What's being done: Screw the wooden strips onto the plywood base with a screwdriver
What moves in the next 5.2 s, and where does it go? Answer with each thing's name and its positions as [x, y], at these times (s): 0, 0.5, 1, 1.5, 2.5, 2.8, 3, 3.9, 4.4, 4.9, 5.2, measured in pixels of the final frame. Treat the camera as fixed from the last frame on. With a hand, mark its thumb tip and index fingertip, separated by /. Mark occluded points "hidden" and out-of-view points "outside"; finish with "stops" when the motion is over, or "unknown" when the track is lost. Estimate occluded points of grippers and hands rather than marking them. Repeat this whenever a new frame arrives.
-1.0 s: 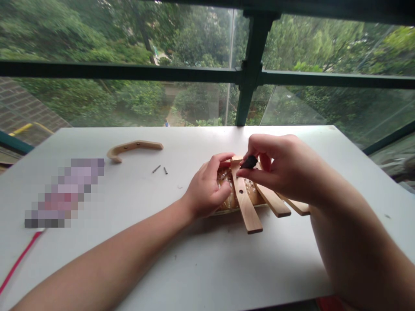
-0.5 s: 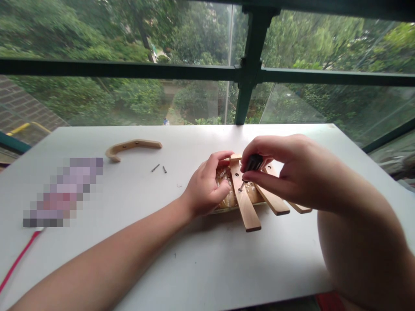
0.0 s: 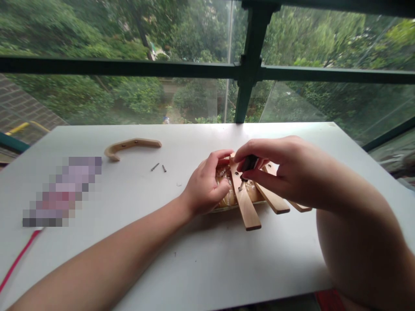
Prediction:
small black-handled screwdriver: [249, 166] [247, 176] [251, 169] [252, 170] [252, 175] [253, 174] [254, 175] [251, 175] [247, 173] [250, 174] [252, 176]
right hand: [251, 174]/[238, 168] [265, 182]/[240, 185] [259, 174]/[244, 172] [243, 183]/[259, 174] [258, 185]/[243, 183] [251, 184]/[247, 179] [247, 184]/[253, 178] [254, 183]/[250, 178] [249, 181]/[238, 179] [251, 183]/[244, 181] [246, 188]/[251, 182]

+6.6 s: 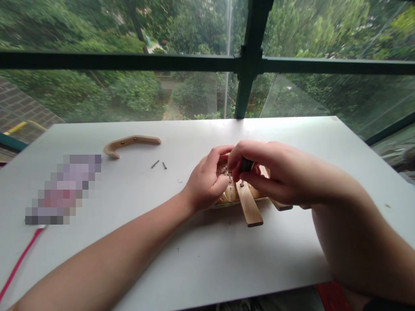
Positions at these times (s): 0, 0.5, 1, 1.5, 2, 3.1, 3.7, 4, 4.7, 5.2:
small black-handled screwdriver: [245, 167] [252, 167] [251, 169] [248, 177] [243, 173] [259, 173] [276, 194] [274, 206] [281, 216] [268, 196]
left hand: [225, 177]/[234, 150] [225, 178]/[234, 149] [223, 177]/[233, 149] [224, 179]/[233, 150] [228, 178]/[235, 152] [238, 172]/[232, 153] [240, 176]/[236, 156] [231, 173]/[234, 154] stops
right hand: [248, 179]/[234, 174] [244, 182]/[257, 171] [255, 182]/[239, 180] [247, 186]/[245, 184] [238, 186]/[238, 182] [261, 186]/[250, 175] [274, 205]/[268, 194] [271, 220]/[263, 205] [270, 225]/[274, 212] [271, 206]/[261, 191]

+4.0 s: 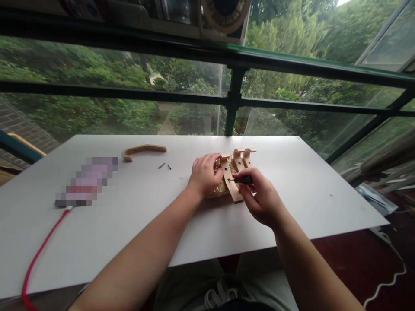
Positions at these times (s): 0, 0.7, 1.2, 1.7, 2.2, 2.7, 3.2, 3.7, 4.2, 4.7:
small black-handled screwdriver: [244, 180] [248, 186] [241, 175] [243, 171] [246, 175] [243, 179] [243, 177] [246, 176] stops
right hand: [243, 189]/[237, 179] [242, 192]/[244, 184] [243, 182]/[236, 171] [238, 176]/[244, 175] [237, 175]/[241, 172] [240, 188]/[234, 178] [234, 182]/[240, 182] [236, 174]/[247, 179] [243, 185]/[241, 173] [240, 178]/[246, 179]

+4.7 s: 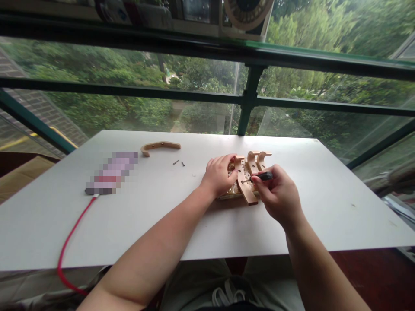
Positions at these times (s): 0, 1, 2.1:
right hand: [255, 179]/[261, 181] [257, 186]/[261, 173] [254, 177]/[268, 188]

